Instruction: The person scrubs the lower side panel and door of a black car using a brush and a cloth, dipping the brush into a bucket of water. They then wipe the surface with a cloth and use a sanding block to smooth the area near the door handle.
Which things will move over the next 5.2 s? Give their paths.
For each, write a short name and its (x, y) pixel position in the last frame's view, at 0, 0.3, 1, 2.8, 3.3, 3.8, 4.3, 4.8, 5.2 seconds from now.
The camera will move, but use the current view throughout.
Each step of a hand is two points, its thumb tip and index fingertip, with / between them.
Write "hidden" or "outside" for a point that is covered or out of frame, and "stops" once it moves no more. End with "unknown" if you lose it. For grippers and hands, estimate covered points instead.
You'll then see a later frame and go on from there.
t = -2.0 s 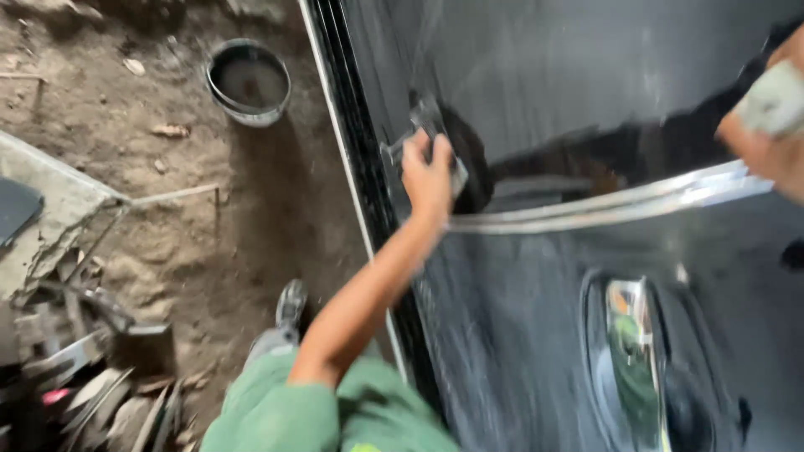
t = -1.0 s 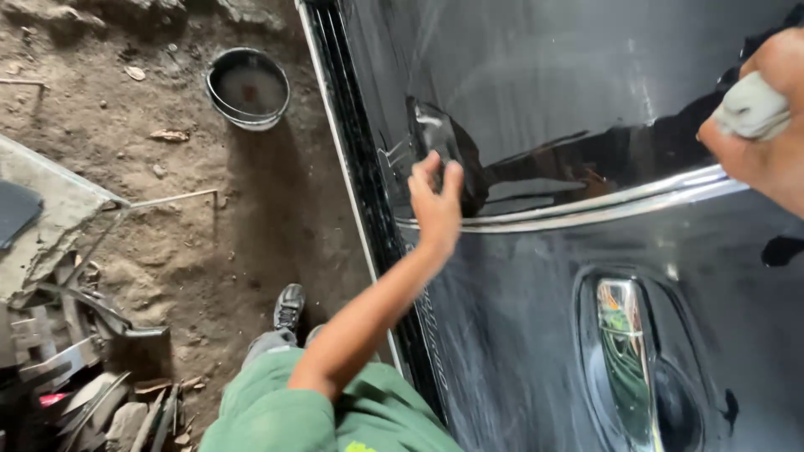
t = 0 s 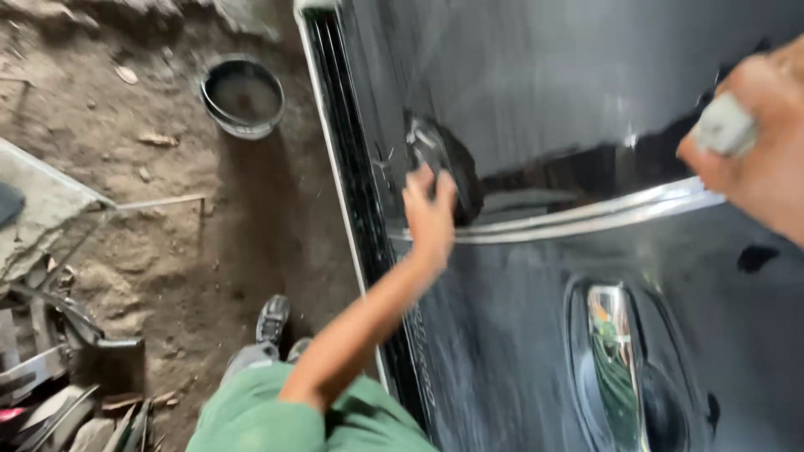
dark sanding block with sandpaper: (430, 156) (440, 178) (417, 154) (405, 160) (414, 164) (417, 158) (427, 180) (417, 146) (419, 172)
wadded white cloth: (725, 126) (740, 135) (728, 103) hidden hidden (717, 142) (722, 154) (741, 146) (729, 155)
left hand: (438, 163)/(422, 159) (449, 181)/(427, 172) (431, 176)/(413, 162) (416, 193)/(401, 178) (417, 183)/(403, 168) (424, 190)/(403, 161) (430, 206)/(406, 171) (425, 182)/(410, 161) (427, 189)/(412, 177)
right hand: (700, 135)/(738, 124) (706, 146)/(746, 129) (693, 132)/(732, 107) unknown

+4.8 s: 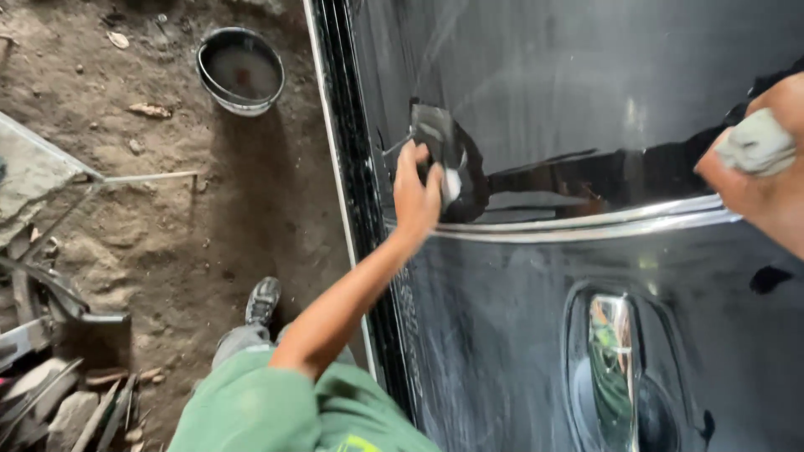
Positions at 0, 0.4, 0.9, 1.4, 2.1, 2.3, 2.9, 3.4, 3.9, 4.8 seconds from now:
dark sanding block with sandpaper: (433, 141) (434, 167) (426, 165) (409, 154) (421, 164) (420, 164) (434, 163) (427, 147) (422, 150) (410, 146)
wadded white cloth: (756, 143) (744, 151) (725, 146) (716, 124) (709, 125) (709, 118) (731, 136) (732, 142) (720, 146) (722, 135)
left hand: (440, 177)/(425, 156) (441, 183)/(425, 171) (438, 186)/(420, 179) (418, 166)/(408, 165) (430, 170)/(413, 167) (431, 171)/(414, 169) (446, 179)/(427, 171) (442, 172)/(425, 166) (436, 171)/(421, 159) (426, 166)/(408, 161)
right hand: (706, 161)/(744, 147) (710, 162)/(752, 139) (708, 142)/(744, 128) (693, 142)/(728, 125) (692, 139)/(722, 113) (695, 130)/(725, 108) (695, 151)/(733, 135) (706, 157)/(743, 145) (699, 156)/(734, 139) (690, 155)/(731, 139)

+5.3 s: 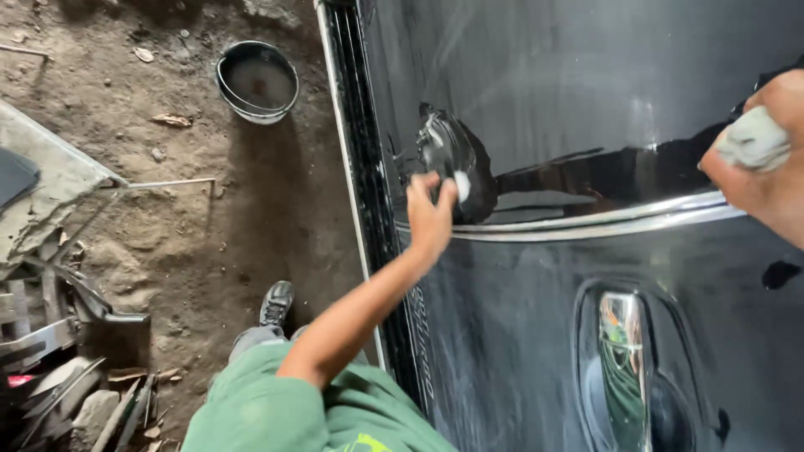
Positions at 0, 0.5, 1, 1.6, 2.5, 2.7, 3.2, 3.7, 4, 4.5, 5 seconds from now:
dark sanding block with sandpaper: (438, 163) (441, 177) (434, 170) (433, 180) (427, 161) (432, 167) (416, 145) (403, 155) (401, 147) (405, 148) (420, 162)
wadded white cloth: (754, 141) (722, 143) (723, 142) (727, 145) (732, 127) (726, 119) (717, 97) (668, 92) (681, 88) (694, 104) (706, 121)
left hand: (448, 177)/(431, 170) (452, 182)/(435, 179) (449, 183)/(430, 180) (441, 183)/(425, 182) (436, 170)/(418, 163) (441, 172)/(420, 165) (432, 165)/(416, 164) (416, 166)/(401, 167) (416, 162)/(399, 163) (420, 161)/(402, 164) (434, 177)/(409, 167)
right hand: (711, 153)/(746, 117) (708, 148)/(738, 128) (708, 138)/(744, 125) (704, 143)/(744, 129) (711, 133)/(748, 117) (707, 122)/(748, 111) (696, 121)/(728, 98) (652, 116)/(686, 91) (662, 115)/(686, 91) (686, 124)/(707, 103) (682, 132)/(718, 114)

